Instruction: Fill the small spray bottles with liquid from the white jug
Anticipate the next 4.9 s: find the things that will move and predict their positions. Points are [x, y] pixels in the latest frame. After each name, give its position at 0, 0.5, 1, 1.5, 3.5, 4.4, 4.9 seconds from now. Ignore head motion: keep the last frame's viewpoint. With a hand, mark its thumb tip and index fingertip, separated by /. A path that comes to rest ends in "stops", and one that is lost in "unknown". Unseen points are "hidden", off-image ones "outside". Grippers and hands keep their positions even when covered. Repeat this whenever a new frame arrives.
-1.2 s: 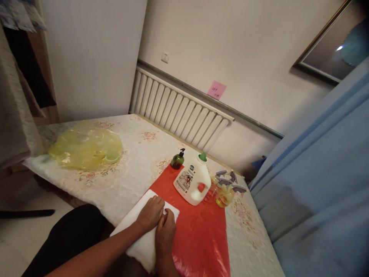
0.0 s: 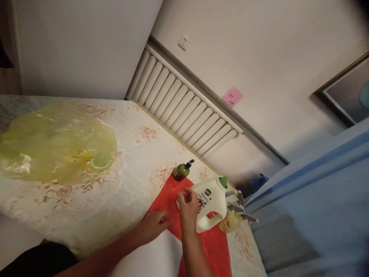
dark green small bottle: [180, 172] [179, 172] [176, 170] [178, 173] [179, 217] stops
black pump head with tube: [189, 164] [189, 164] [184, 161] [186, 164] hidden [223, 226] [222, 227]
left hand: [167, 224]/[165, 224] [167, 220]/[166, 219] [164, 219]/[165, 219] [165, 218]/[164, 220] [166, 217]/[172, 210] stops
right hand: [182, 191]/[183, 188] [185, 165]/[190, 165] [182, 163]/[185, 162] [183, 166]/[186, 166] unknown

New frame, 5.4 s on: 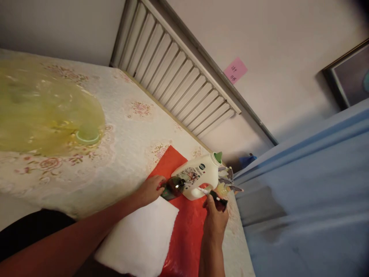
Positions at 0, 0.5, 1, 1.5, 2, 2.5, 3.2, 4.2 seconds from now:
black pump head with tube: [215, 198] [215, 197] [215, 199] [214, 204] [203, 220] [190, 225] stops
right hand: [210, 194]/[214, 192] [209, 194]/[214, 193] [210, 195]/[213, 195] [213, 201]/[212, 204] [202, 215]/[201, 222] [188, 224]/[190, 224] [196, 216]/[199, 215] unknown

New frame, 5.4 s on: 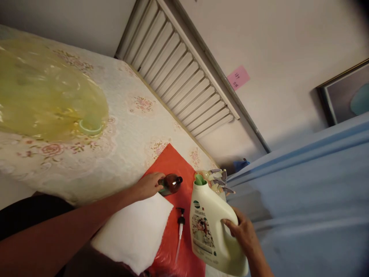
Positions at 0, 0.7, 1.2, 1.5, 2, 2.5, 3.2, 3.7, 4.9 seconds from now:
white jug with green spout: [213, 229] [215, 227] [215, 225] [216, 224] [217, 223] [218, 222] [219, 220] stops
right hand: [224, 217]/[224, 209] [220, 215]/[217, 200] [220, 210]/[216, 196] [220, 208]/[216, 194] [221, 207]/[216, 193] [222, 205]/[216, 193] stops

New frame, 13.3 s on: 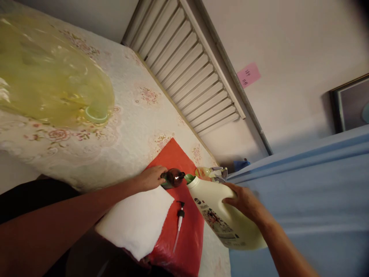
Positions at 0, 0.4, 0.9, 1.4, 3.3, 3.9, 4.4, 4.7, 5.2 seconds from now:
white jug with green spout: [222, 213] [222, 213] [222, 213] [222, 213] [216, 242] [217, 252] [218, 260] stops
right hand: [226, 199]/[220, 186] [226, 199]/[220, 186] [226, 199]/[220, 186] [226, 199]/[220, 187] [231, 237]/[231, 222] [236, 255]/[235, 239] [237, 267]/[236, 251] [235, 267]/[235, 254] [237, 270]/[237, 256]

